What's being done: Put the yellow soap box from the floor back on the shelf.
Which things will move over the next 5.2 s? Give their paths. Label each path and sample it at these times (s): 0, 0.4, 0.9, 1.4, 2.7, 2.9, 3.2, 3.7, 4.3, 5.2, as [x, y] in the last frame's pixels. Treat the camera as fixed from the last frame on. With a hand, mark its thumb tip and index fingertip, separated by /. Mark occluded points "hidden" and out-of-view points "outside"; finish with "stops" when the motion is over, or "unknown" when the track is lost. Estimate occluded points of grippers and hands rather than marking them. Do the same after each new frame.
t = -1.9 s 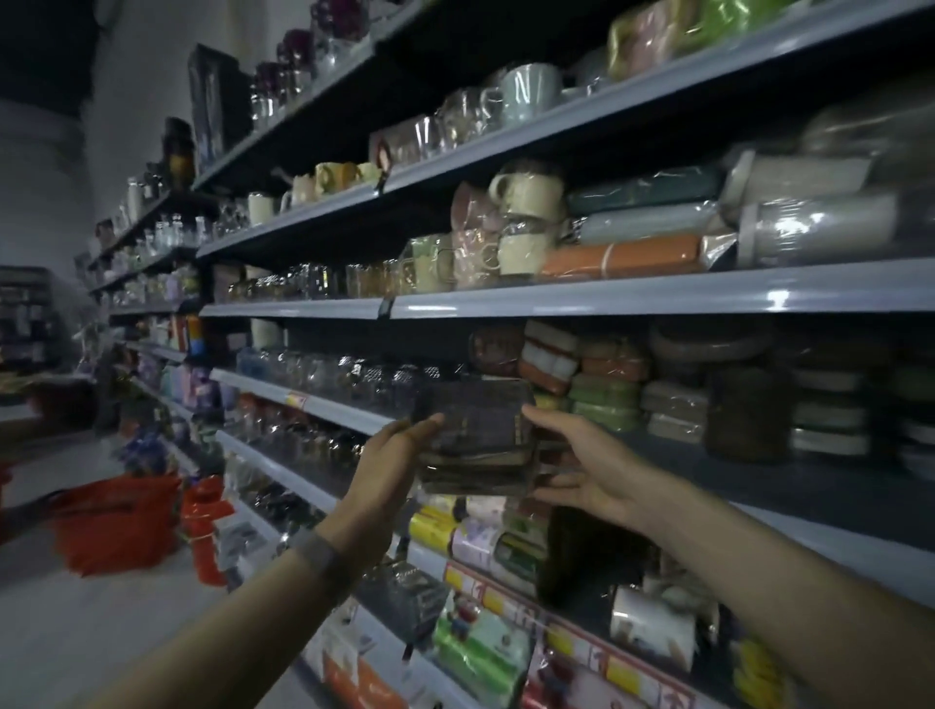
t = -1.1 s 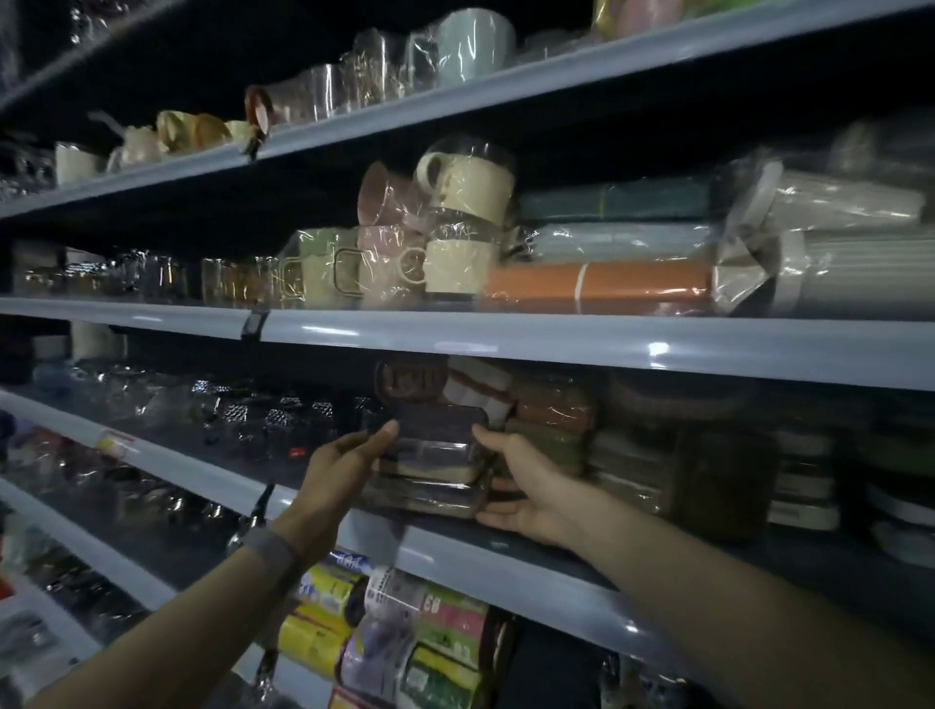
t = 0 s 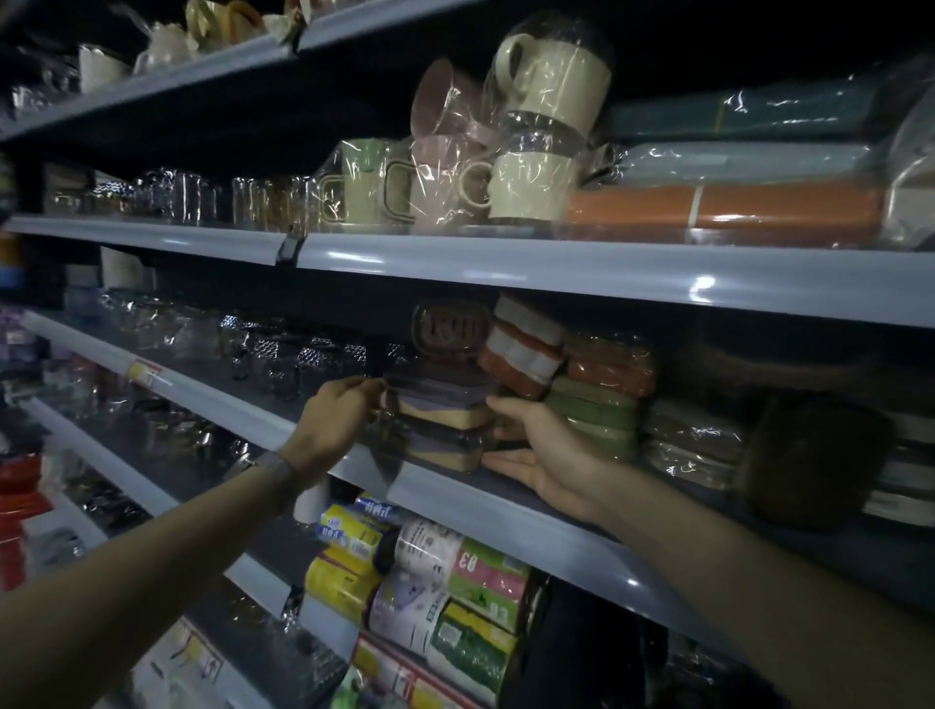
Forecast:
stack of transparent soap boxes with purple and cream trays: [435, 417] [415, 416] [407, 411] stops
left hand: [380, 384]/[394, 398] [358, 383]/[373, 402] [318, 475]/[341, 468] outside unknown
right hand: [484, 401]/[480, 404] [464, 403]/[457, 408] [451, 481]/[442, 486] outside unknown

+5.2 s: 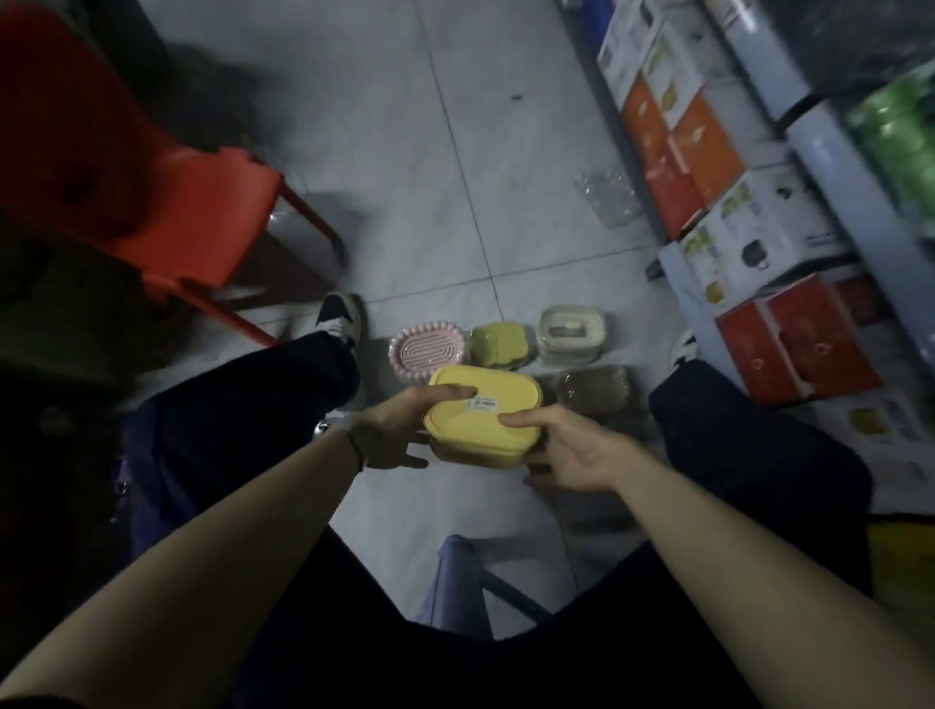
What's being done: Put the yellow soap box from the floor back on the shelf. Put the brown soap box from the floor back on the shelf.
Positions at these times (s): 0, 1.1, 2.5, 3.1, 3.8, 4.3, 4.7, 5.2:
stack of yellow-lidded soap boxes: [482, 415] outside hidden hidden hidden hidden hidden hidden

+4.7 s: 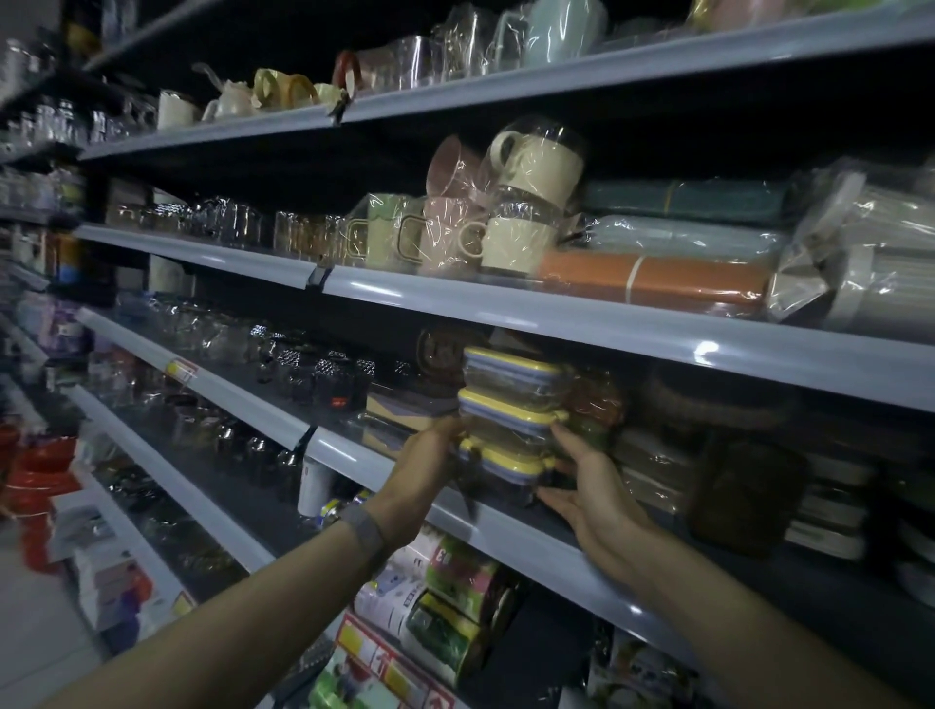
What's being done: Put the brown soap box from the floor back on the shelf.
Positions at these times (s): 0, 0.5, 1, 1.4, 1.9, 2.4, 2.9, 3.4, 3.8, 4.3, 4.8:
left hand: [468, 420]/[489, 428] [422, 506]/[424, 531] outside outside outside outside outside outside outside outside outside
right hand: [549, 428]/[547, 421] [492, 510]/[477, 503] outside outside outside outside outside outside outside outside outside

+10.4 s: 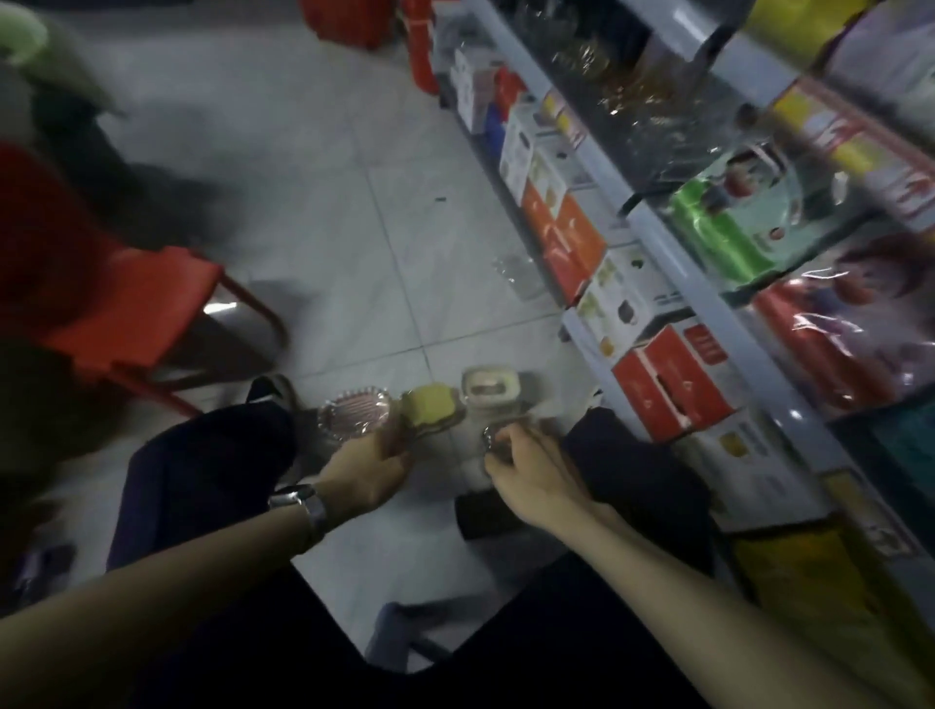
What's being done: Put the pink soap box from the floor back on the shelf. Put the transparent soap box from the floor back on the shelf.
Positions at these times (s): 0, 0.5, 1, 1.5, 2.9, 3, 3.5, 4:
stack of pink beaded soap boxes: [355, 417] [355, 417] [355, 417] [355, 413] [346, 426] [347, 425] [359, 394] [414, 345]
left hand: [412, 455]/[420, 451] [361, 450]/[361, 440] [333, 418]/[310, 432] [332, 408]/[340, 420] [336, 416]/[347, 416] [338, 417]/[346, 415] [346, 382]/[361, 393] [400, 321]/[407, 339]
right hand: [490, 455]/[497, 439] [409, 461]/[420, 452] [387, 413]/[400, 417] [365, 408]/[372, 427] [361, 433]/[359, 434] [361, 432]/[359, 434] [372, 391]/[371, 403] [428, 323]/[425, 353]

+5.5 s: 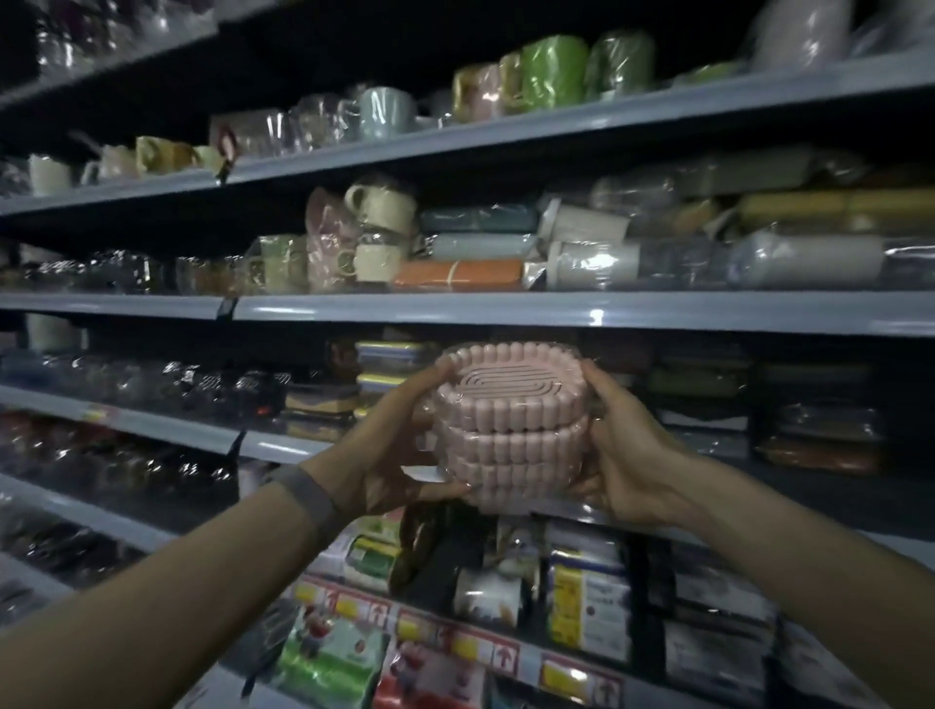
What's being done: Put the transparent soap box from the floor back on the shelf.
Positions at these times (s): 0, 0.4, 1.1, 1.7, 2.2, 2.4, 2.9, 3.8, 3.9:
stack of pink beaded soap boxes: [513, 424] [587, 403] [603, 420] [592, 417] [583, 417] [585, 417] [586, 421] hidden hidden
left hand: [465, 366]/[473, 409] [541, 357]/[578, 414] [556, 350]/[604, 409] [547, 387]/[573, 408] [538, 386]/[564, 389] [540, 397]/[573, 408] [496, 496]/[505, 489] outside outside
right hand: [585, 357]/[534, 401] [649, 345]/[609, 397] [650, 369]/[639, 429] [637, 393]/[624, 407] [619, 400]/[606, 398] [629, 412]/[621, 416] [552, 486]/[540, 484] outside outside

